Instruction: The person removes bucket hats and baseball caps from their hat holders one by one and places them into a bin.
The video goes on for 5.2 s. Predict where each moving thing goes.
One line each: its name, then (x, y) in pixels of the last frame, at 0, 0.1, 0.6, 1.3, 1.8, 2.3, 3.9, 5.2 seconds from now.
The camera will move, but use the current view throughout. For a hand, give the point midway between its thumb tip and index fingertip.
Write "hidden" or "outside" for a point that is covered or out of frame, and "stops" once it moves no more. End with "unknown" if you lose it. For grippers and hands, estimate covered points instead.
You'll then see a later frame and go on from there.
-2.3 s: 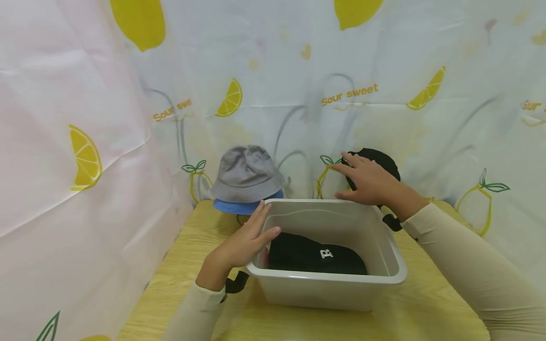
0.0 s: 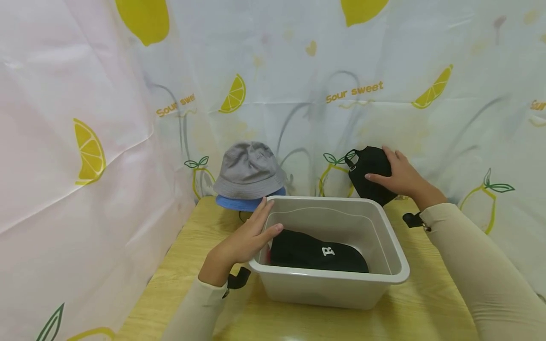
black baseball cap: (373, 174) (372, 174) (372, 175) (374, 174) (374, 174) (378, 175) (390, 172) (402, 155)
right hand: (372, 160) (374, 160) (381, 158) (382, 160) (383, 159) (387, 158) (397, 147) (412, 128)

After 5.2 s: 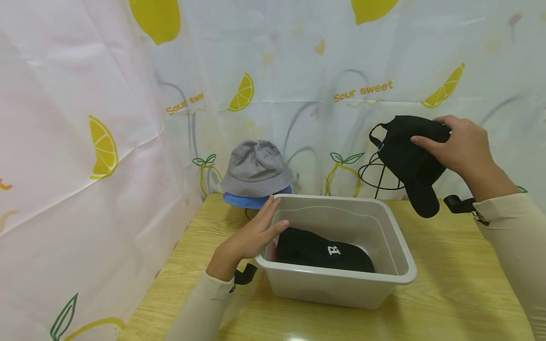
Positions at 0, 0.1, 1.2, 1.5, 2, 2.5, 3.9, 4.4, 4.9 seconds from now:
black baseball cap: (413, 154) (414, 153) (400, 153) (397, 154) (390, 153) (379, 162) (358, 180) (349, 188) (344, 200)
right hand: (422, 128) (422, 126) (408, 123) (406, 124) (399, 124) (385, 133) (359, 152) (349, 161) (340, 173)

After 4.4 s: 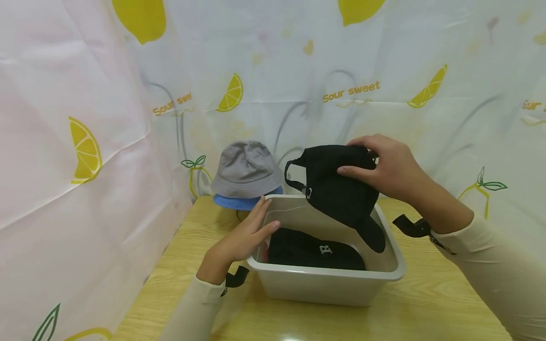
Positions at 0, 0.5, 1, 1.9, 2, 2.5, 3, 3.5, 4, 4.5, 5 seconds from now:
black baseball cap: (340, 188) (335, 199) (325, 211) (321, 224) (320, 226) (313, 232) (311, 238) (311, 242) (308, 245) (306, 249) (306, 252)
right hand: (339, 160) (330, 173) (318, 187) (311, 203) (310, 204) (303, 213) (299, 223) (302, 234) (301, 245) (292, 253) (287, 260)

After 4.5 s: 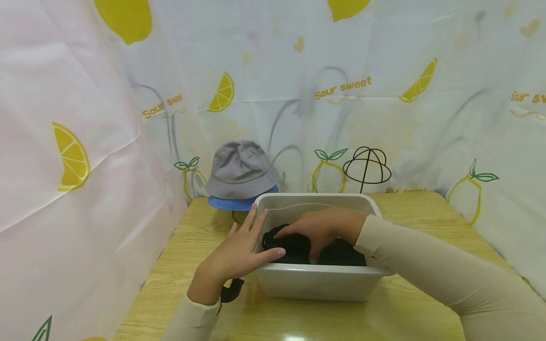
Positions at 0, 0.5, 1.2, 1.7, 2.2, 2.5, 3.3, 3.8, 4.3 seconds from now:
right hand: (289, 252) (284, 259) (281, 260) (281, 256) (281, 258) (281, 258) (288, 239) (302, 220) (331, 209)

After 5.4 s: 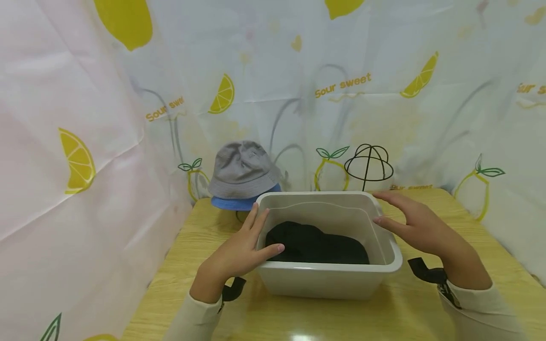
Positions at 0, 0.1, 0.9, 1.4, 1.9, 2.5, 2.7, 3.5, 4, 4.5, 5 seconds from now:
left hand: (270, 226) (270, 226) (270, 226) (270, 226) (269, 225) (268, 225) (269, 224) (269, 203) (264, 186) (255, 169) (254, 161)
right hand: (368, 208) (363, 209) (352, 215) stops

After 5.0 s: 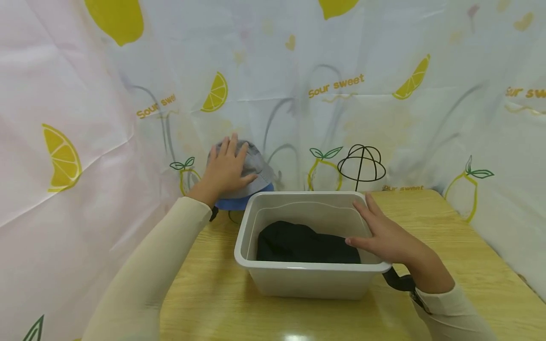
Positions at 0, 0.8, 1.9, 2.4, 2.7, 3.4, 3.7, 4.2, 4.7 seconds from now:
gray bucket hat: (239, 169) (240, 169) (241, 169) (242, 160) (244, 156) (250, 142) (252, 140) (262, 142) (277, 150)
left hand: (247, 160) (242, 156) (237, 154) (233, 145) (234, 141) (239, 125) (240, 123) (247, 128) (257, 136)

